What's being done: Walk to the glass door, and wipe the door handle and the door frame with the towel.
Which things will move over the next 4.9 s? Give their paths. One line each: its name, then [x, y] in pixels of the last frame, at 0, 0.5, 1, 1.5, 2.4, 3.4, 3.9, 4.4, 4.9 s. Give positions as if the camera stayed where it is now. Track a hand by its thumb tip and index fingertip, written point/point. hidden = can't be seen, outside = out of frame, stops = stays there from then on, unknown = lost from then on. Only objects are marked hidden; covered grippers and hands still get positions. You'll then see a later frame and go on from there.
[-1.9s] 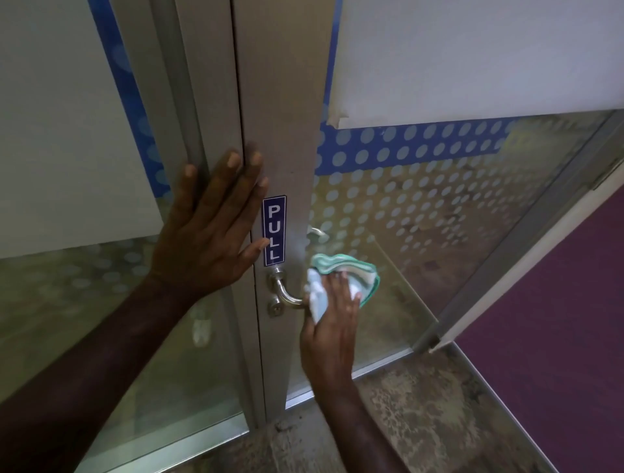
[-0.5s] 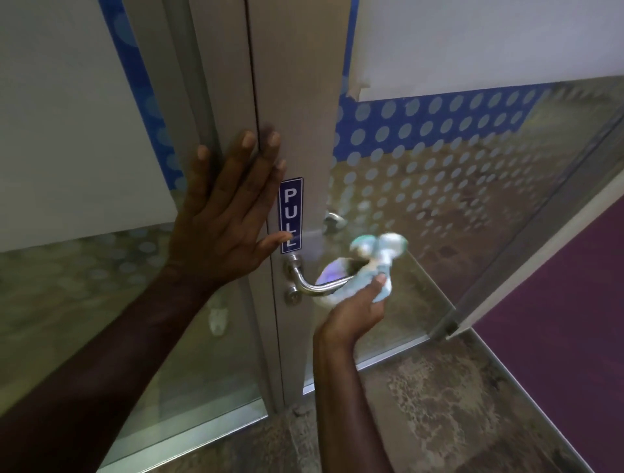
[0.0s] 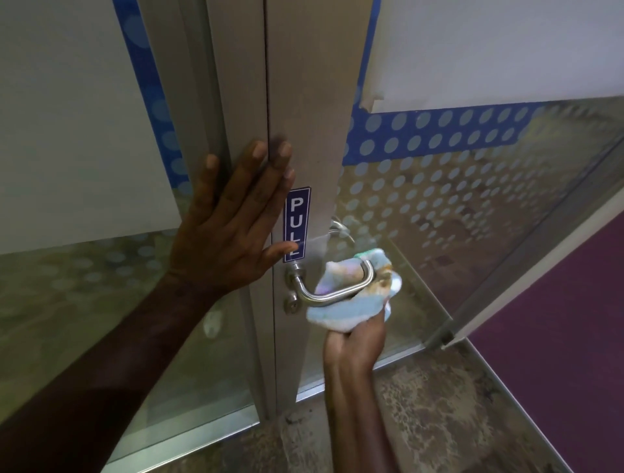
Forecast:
white and green striped towel: hidden [311, 330] [330, 286] [315, 279] [322, 272] [325, 285] [324, 306] [323, 329] [351, 273]
left hand: [299, 234]/[284, 160] [296, 228]/[284, 159] [279, 208]/[280, 155] [276, 208]/[278, 154] [274, 206]/[276, 155] [289, 220]/[282, 158] [296, 226]/[286, 160] stops

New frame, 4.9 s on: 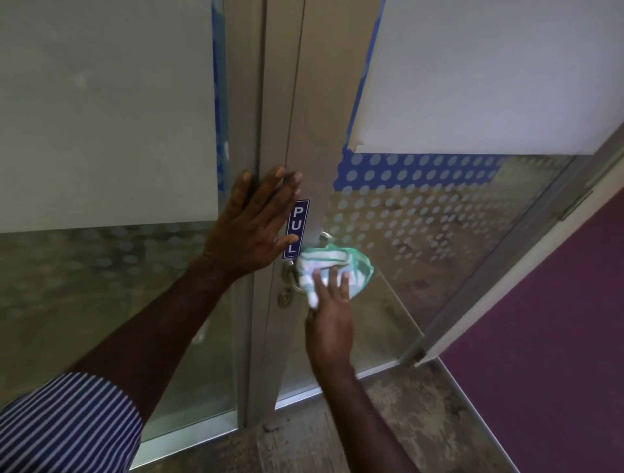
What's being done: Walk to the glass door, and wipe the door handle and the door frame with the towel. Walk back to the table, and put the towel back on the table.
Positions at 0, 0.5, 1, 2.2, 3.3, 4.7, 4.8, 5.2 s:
white and green striped towel: [334, 270] [327, 309] [291, 310] outside hidden hidden hidden hidden
left hand: [296, 228]/[291, 180] [294, 252]/[297, 240] [321, 311]/[292, 323] outside unknown
right hand: [321, 311]/[317, 268] [325, 300]/[318, 295] [289, 311]/[302, 311] [189, 434]/[160, 364] unknown

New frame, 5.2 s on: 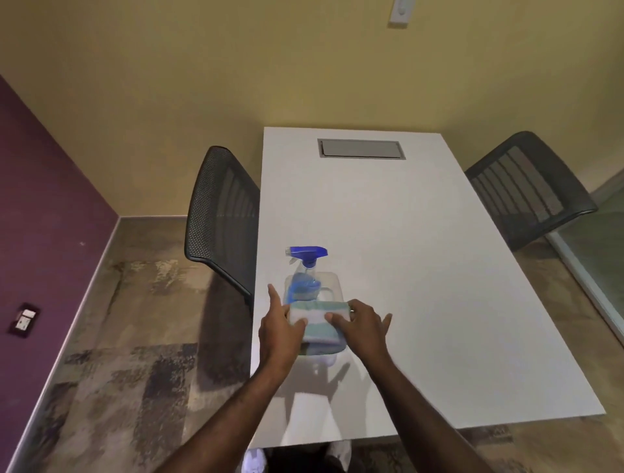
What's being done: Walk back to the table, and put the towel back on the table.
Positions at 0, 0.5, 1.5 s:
left hand: [306, 319]/[264, 283] [309, 315]/[299, 312] [313, 314]/[293, 303]
right hand: [331, 310]/[341, 314] [330, 309]/[342, 308] [318, 310]/[335, 288]

